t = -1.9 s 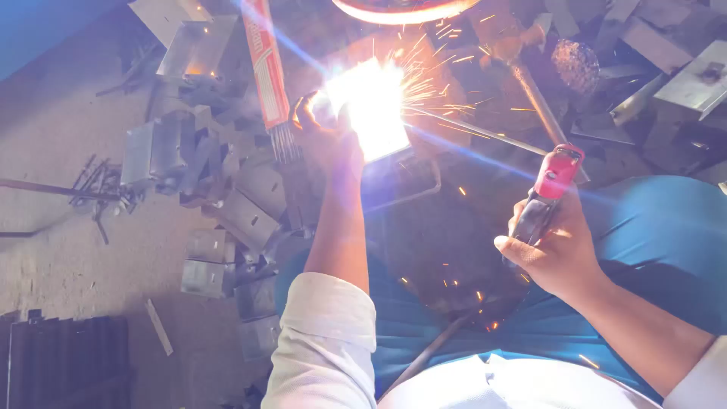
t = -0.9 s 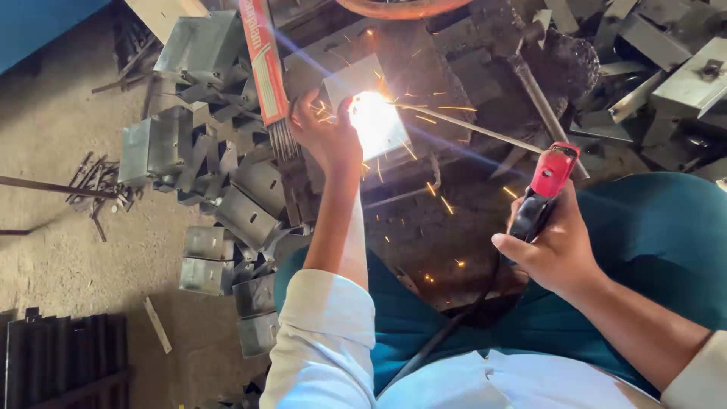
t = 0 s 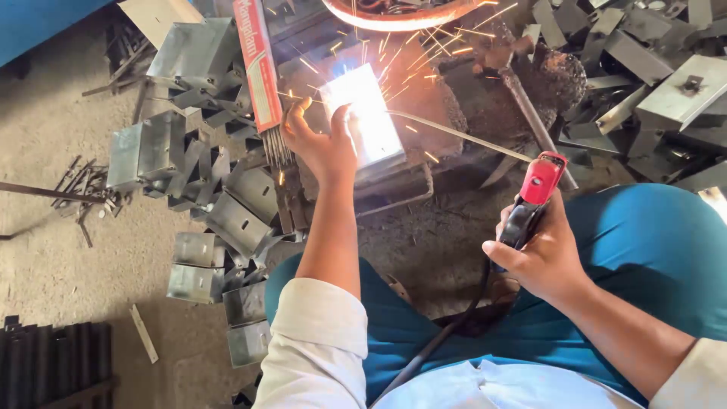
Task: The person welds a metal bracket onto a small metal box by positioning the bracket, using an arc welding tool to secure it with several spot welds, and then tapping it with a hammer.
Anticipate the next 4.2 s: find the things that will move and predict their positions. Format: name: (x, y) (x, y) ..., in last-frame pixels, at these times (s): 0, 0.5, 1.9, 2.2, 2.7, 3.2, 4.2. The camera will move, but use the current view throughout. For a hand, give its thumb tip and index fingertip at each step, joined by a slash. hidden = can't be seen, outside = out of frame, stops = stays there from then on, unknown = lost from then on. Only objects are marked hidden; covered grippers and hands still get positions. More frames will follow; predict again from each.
red and black electrode holder with welding rod: (530, 201) (550, 193) (594, 191) (605, 192) (579, 195) (597, 184) (577, 195)
small metal box with ring bracket: (363, 118) (362, 118) (362, 130) (364, 115) (229, 94) (209, 98) (365, 136)
left hand: (346, 106)/(306, 101) (341, 108)/(305, 102) (325, 183)/(384, 158) (321, 167)/(363, 154) (206, 168)/(258, 126) (206, 169)/(255, 131) (334, 188)/(308, 120)
right hand: (489, 246)/(518, 200) (499, 234)/(535, 187) (552, 205)/(585, 180) (574, 199)/(594, 176) (569, 188)/(565, 172) (618, 185)/(572, 167) (540, 210)/(557, 185)

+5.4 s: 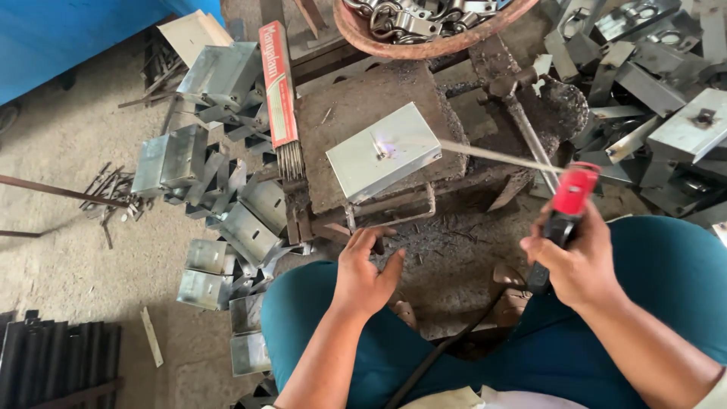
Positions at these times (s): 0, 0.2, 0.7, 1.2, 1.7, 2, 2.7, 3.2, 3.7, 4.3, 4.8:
red and black electrode holder with welding rod: (565, 216) (560, 218) (542, 237) (555, 219) (551, 227) (531, 252) (527, 265) (575, 225) (554, 233) (559, 228) (559, 224)
small dark metal pin: (381, 244) (382, 245) (385, 243) (387, 246) (386, 247) (388, 249) stops
left hand: (400, 252)/(391, 232) (400, 251)/(391, 232) (400, 249)/(391, 232) (401, 251)/(395, 237) (406, 249)/(399, 237) stops
right hand: (530, 241)/(550, 212) (524, 244)/(541, 214) (511, 263)/(536, 212) (522, 249)/(541, 215) (536, 228)/(536, 216) (504, 273)/(529, 227) (501, 279)/(528, 239) (539, 248)/(559, 221) (514, 261)/(536, 228) (517, 256)/(540, 229) (519, 254)/(541, 228)

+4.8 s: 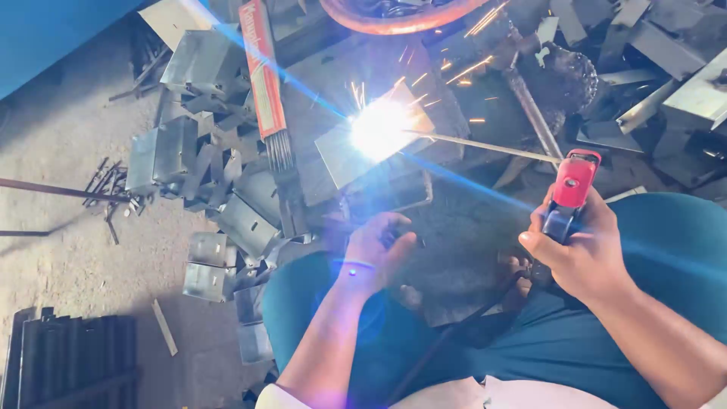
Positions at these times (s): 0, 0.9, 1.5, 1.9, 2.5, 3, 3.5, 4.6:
red and black electrode holder with welding rod: (567, 202) (563, 200) (550, 183) (410, 304) (390, 283) (392, 281) (398, 278) (391, 274)
left hand: (413, 239)/(403, 221) (412, 240)/(406, 223) (471, 282)/(467, 234) (486, 282)/(495, 238) (483, 279)/(492, 238) (482, 278)/(491, 242) (481, 276)/(490, 243) (480, 273)/(487, 250)
right hand: (523, 235)/(547, 206) (519, 235)/(541, 205) (518, 212)/(542, 167) (413, 324)/(404, 270) (395, 303)/(382, 260) (393, 304)/(384, 256) (399, 302)/(388, 253) (388, 298)/(384, 247)

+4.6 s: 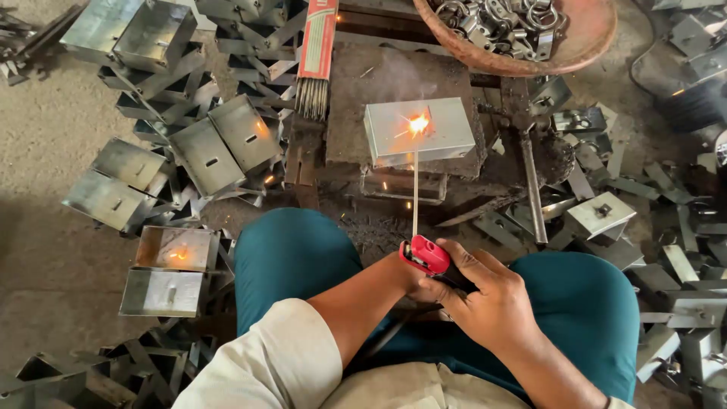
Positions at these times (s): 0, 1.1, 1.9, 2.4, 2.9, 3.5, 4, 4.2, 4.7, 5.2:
red and black electrode holder with welding rod: (436, 262) (437, 269) (598, 236) (612, 341) hidden hidden hidden hidden hidden hidden
small metal box with ring bracket: (418, 131) (418, 131) (418, 131) (418, 131) (446, 135) (683, 287) hidden hidden hidden hidden
left hand: (466, 294)/(472, 278) (305, 206)/(267, 176) (332, 287)/(347, 246) (337, 178)/(323, 96) (457, 168)/(502, 110) (594, 255)/(608, 210) (327, 201)/(313, 180) (244, 230)/(225, 215) (160, 273)/(136, 257) outside
right hand: (422, 283)/(440, 236) (433, 294)/(448, 246) (605, 254)/(603, 225) (640, 342)/(625, 341) (532, 384)/(533, 374) (626, 378)/(612, 385) (680, 241)/(669, 253) (501, 188)/(499, 194) (406, 188)/(410, 188) (401, 188)/(408, 195)

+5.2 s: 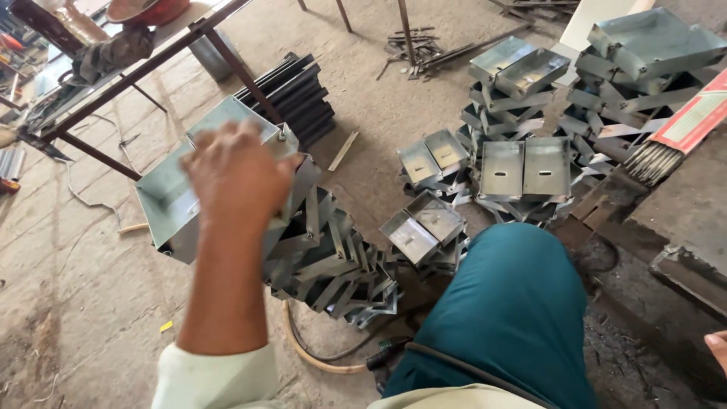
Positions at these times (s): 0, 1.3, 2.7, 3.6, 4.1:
small slotted metal box: (241, 139) outside hidden outside outside
left hand: (299, 161)/(259, 137) (716, 385)/(719, 376) outside outside outside
right hand: (686, 320)/(692, 334) outside outside outside outside

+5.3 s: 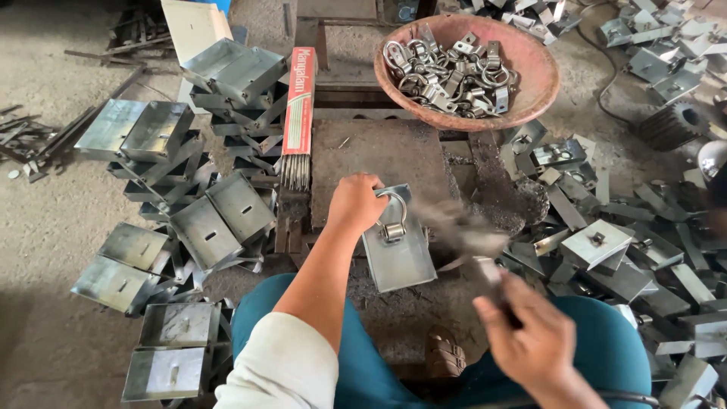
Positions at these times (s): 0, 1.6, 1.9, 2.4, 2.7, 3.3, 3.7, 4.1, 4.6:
red and black electrode holder with welding rod: hidden hidden hidden hidden hidden (509, 275) (489, 283) stops
small slotted metal box: (396, 241) (367, 187) (369, 185) stops
shiny metal ring bracket: (392, 218) (367, 179) (371, 175) stops
metal-handled hammer: (483, 264) (516, 225) stops
left hand: (385, 197)/(379, 193) (370, 178)/(367, 173) (370, 174)/(371, 169) (364, 165)/(365, 160) (368, 169)/(369, 162) stops
right hand: (488, 301)/(504, 273) (513, 262)/(528, 245) unknown

